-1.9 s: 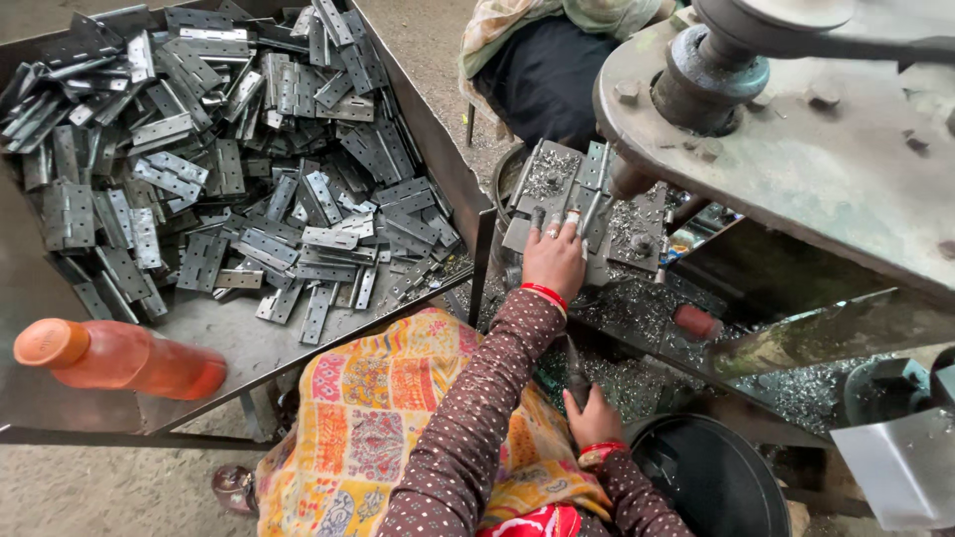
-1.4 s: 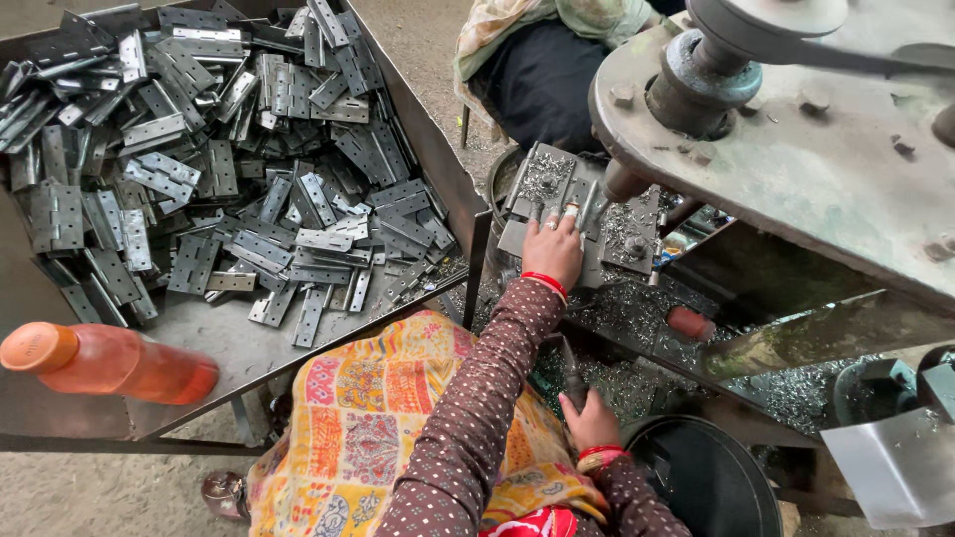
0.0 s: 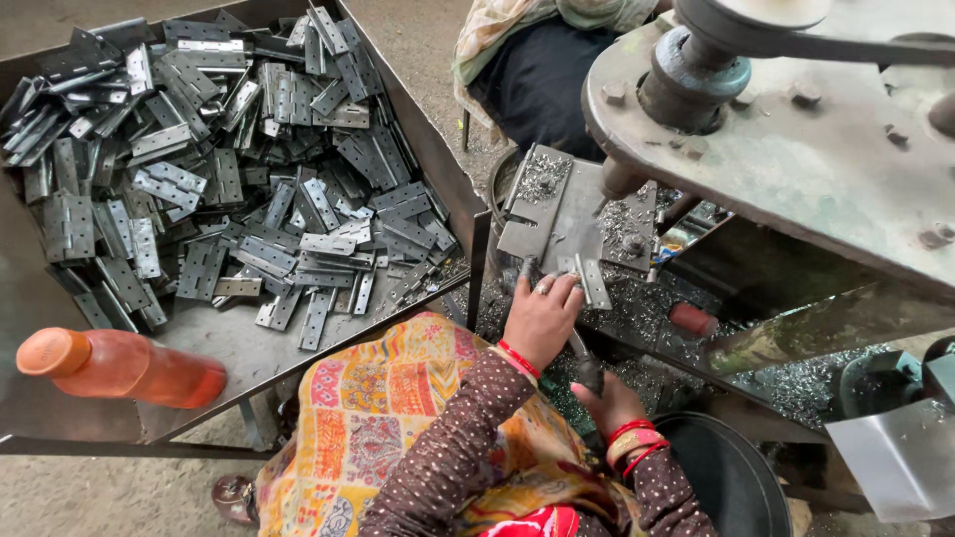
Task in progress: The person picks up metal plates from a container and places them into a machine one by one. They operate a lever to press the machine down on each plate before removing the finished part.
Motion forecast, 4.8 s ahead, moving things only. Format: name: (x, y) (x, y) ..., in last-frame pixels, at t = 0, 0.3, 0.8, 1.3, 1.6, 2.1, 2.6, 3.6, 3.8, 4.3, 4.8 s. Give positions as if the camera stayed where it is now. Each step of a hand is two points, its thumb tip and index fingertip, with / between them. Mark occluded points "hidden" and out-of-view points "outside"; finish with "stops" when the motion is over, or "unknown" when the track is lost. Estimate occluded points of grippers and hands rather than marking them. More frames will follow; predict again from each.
steel hinge plate: (586, 282) (570, 249) (579, 247) (578, 226) (581, 226) (585, 213) (586, 201) (591, 190) stops
steel hinge plate: hidden hidden hidden hidden hidden hidden hidden hidden hidden (371, 255) (549, 249)
left hand: (575, 299)/(578, 283) (594, 270)/(583, 249) (570, 281)/(561, 263) (575, 251)/(569, 240) (573, 256)/(570, 243) (574, 253)/(571, 241) (571, 239)/(569, 232) (403, 263)/(399, 245) (365, 254)/(367, 236) (373, 254)/(373, 242) (534, 221)/(533, 189)
right hand: (573, 387)/(588, 381) (576, 382)/(591, 381) (576, 381)/(594, 374) (565, 392)/(587, 393) (575, 393)/(599, 391) (568, 391)/(589, 390) (567, 391)/(592, 387) (588, 385)/(613, 383) (589, 385)/(615, 387) (585, 384)/(607, 388) (580, 388)/(605, 382)

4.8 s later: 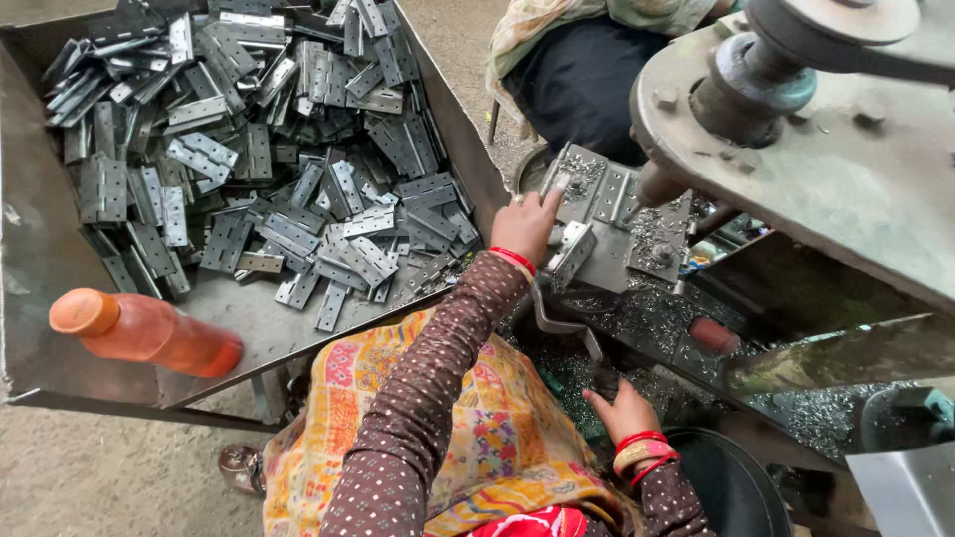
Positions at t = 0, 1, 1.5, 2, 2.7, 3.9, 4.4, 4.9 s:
machine lever with dark handle: (604, 382) (603, 380) (606, 375) (589, 393) (591, 390) (586, 390) (607, 378) (597, 382)
steel hinge plate: (616, 195) (616, 195) (616, 195) (621, 184) (625, 168) hidden hidden hidden
steel hinge plate: (567, 251) (563, 235) (599, 248) (606, 233) (613, 218) (611, 193) (600, 279) (594, 247)
left hand: (555, 221)/(556, 189) (566, 287)/(572, 254) (599, 282)/(591, 264) (594, 263)/(588, 254) (597, 260)/(596, 254) (600, 236)/(597, 238) (598, 304)/(598, 286) (595, 267)/(593, 243)
right hand: (586, 393)/(611, 389) (584, 390)/(609, 389) (586, 389)/(616, 387) (576, 398)/(599, 399) (578, 397)/(598, 399) (572, 396)/(591, 396) (587, 388)/(608, 381) (582, 392)/(604, 386)

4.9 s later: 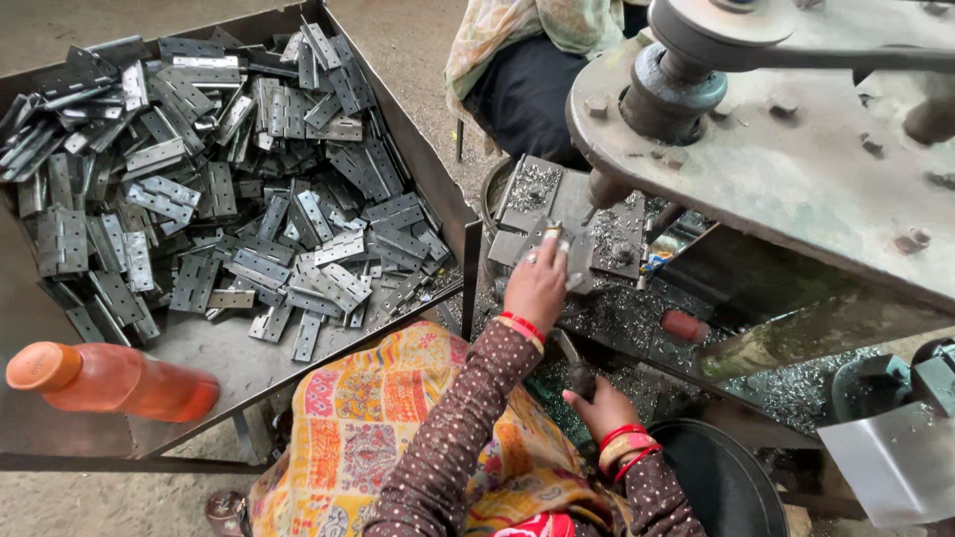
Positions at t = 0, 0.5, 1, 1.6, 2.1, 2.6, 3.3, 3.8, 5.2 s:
machine lever with dark handle: (580, 382) (582, 379) (576, 395) (572, 393) (575, 395) (574, 393) (600, 378) (600, 379) (575, 395)
steel hinge plate: (564, 251) (567, 239) (570, 239) (575, 228) (580, 215) (573, 197) (589, 200) (589, 200) (582, 190)
steel hinge plate: hidden hidden hidden hidden hidden hidden (341, 275) (358, 276) (571, 239)
left hand: (562, 270)/(559, 247) (563, 269)/(559, 256) (562, 271)/(559, 257) (565, 267)/(562, 257) (562, 254)/(560, 249) (565, 240)/(564, 242) (376, 274)/(353, 254) (358, 267)/(357, 272) (564, 260)/(562, 248)
right hand: (566, 393)/(588, 386) (568, 393)/(586, 384) (560, 400)/(586, 396) (559, 400)/(580, 397) (563, 403)/(584, 403) (561, 401)/(584, 401) (583, 391)/(611, 388) (585, 393)/(609, 394) (562, 405)/(582, 403)

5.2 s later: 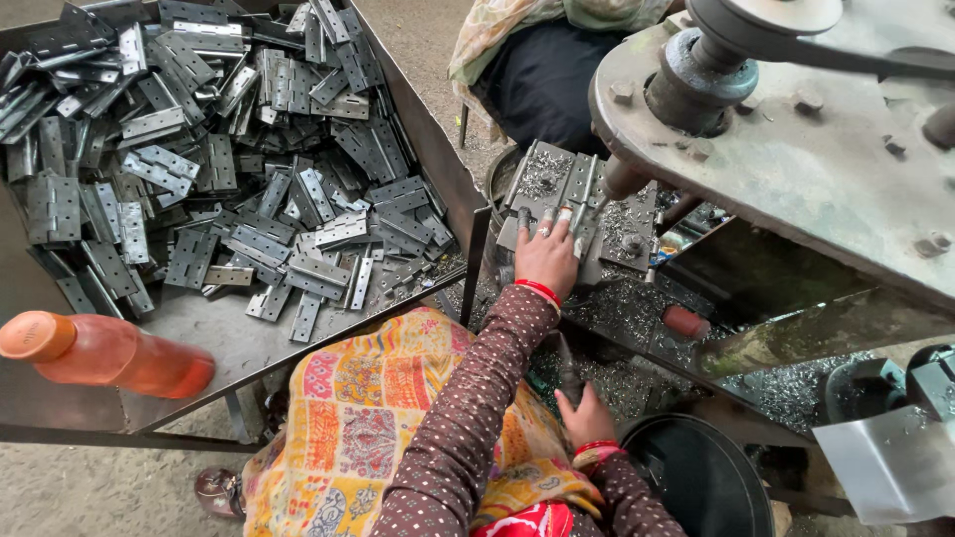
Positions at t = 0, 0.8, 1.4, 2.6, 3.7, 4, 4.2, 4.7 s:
machine lever with dark handle: (570, 383) (573, 387) (573, 386) (588, 370) (586, 371) (574, 378) (581, 376) (573, 384)
steel hinge plate: (576, 228) (584, 217) (582, 205) (580, 276) (577, 235) stops
left hand: (568, 249)/(566, 237) (569, 253)/(567, 247) (567, 239)/(566, 236) (574, 307)/(574, 294) (572, 253)/(569, 244) (567, 249)/(562, 241) (566, 261)/(563, 252) (565, 260)/(562, 252)
right hand: (558, 392)/(576, 392) (561, 393)/(582, 392) (560, 393)/(580, 391) (572, 384)/(594, 379) (570, 384)/(591, 377) (563, 389)/(586, 388) (565, 388)/(592, 382) (561, 393)/(584, 386)

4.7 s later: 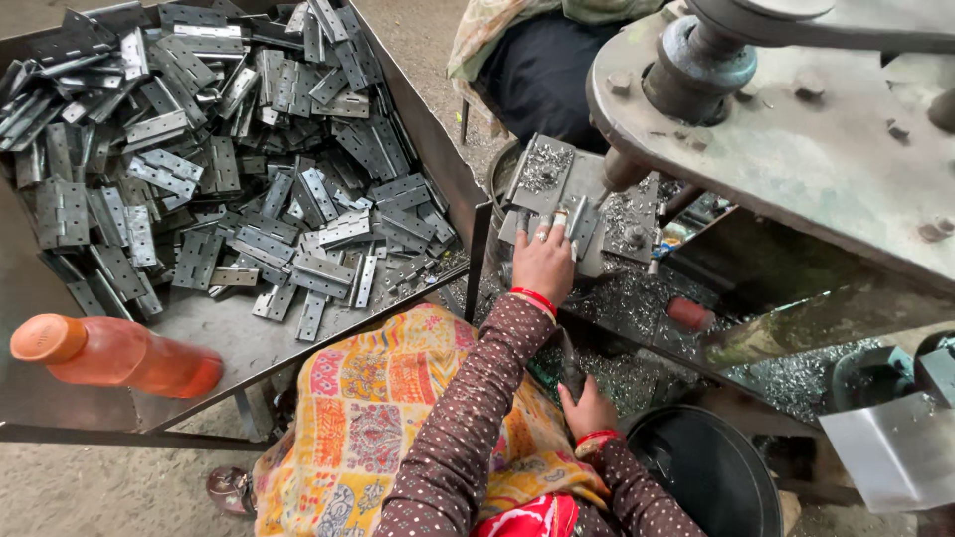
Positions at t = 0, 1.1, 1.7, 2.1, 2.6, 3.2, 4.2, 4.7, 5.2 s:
machine lever with dark handle: (573, 379) (572, 381) (575, 382) (592, 378) (594, 363) (590, 372) (572, 384) stops
steel hinge plate: (576, 225) (588, 201) (586, 187) (586, 186) (586, 186) (586, 186) (592, 177) (594, 163) (597, 153)
steel hinge plate: (363, 280) (363, 280) (363, 280) (363, 280) (352, 265) (525, 235) (578, 225) (583, 210) (588, 198)
left hand: (565, 255)/(562, 247) (575, 237)/(573, 233) (577, 231)/(576, 225) (496, 264)/(495, 247) (364, 274)/(361, 272) (550, 266)/(544, 230) (570, 258)/(566, 248) (576, 243)/(574, 234) (578, 232)/(575, 227)

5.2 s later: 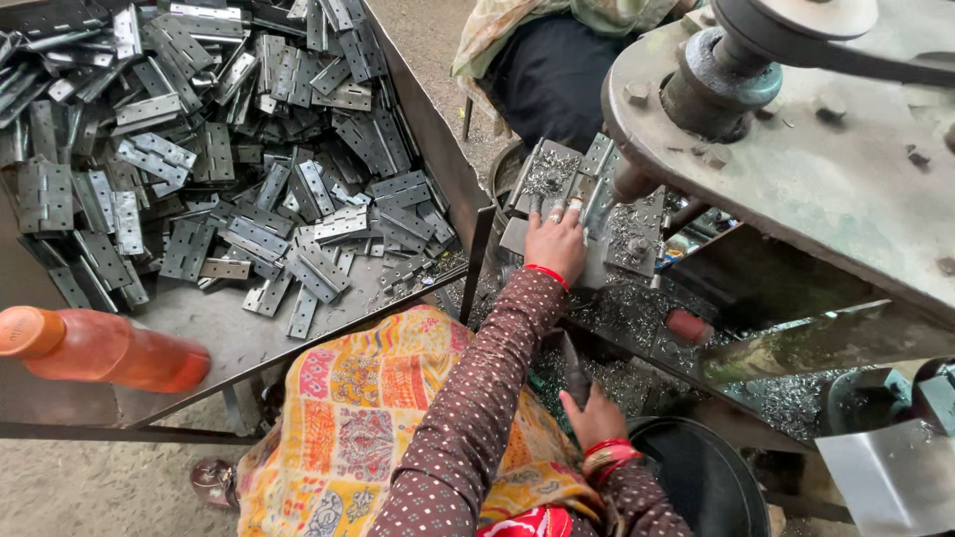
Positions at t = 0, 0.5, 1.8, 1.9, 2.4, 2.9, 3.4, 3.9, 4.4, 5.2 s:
steel hinge plate: (589, 201) (592, 198) (573, 243) (573, 245) (578, 233) (581, 230) (585, 219) (590, 209) (592, 202) (589, 220)
left hand: (579, 236)/(576, 231) (578, 245)/(575, 245) (583, 262)/(585, 244) (570, 264)/(564, 233) (572, 257)/(569, 246) (570, 250)/(569, 244) (580, 253)/(576, 247) (578, 239)/(578, 234) (578, 230)/(577, 231) (572, 250)/(575, 245)

